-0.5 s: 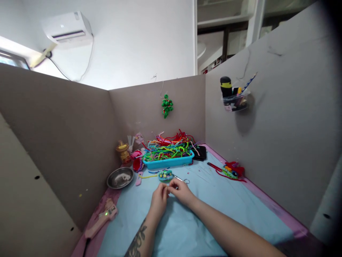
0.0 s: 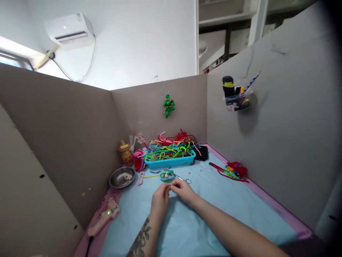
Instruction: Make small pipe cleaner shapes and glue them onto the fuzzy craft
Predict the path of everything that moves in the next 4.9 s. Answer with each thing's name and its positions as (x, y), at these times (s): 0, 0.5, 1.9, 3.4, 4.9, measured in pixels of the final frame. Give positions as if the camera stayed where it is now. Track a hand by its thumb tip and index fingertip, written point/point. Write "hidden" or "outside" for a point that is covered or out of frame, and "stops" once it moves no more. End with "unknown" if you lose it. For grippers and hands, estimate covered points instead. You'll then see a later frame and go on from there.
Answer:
short yellow pipe cleaner piece: (170, 186) (170, 186) (168, 185) (167, 194) (171, 187)
left hand: (169, 188)/(172, 188) (171, 188)/(171, 192) (166, 186)/(167, 188) (170, 185)/(168, 193) (170, 188)/(171, 191)

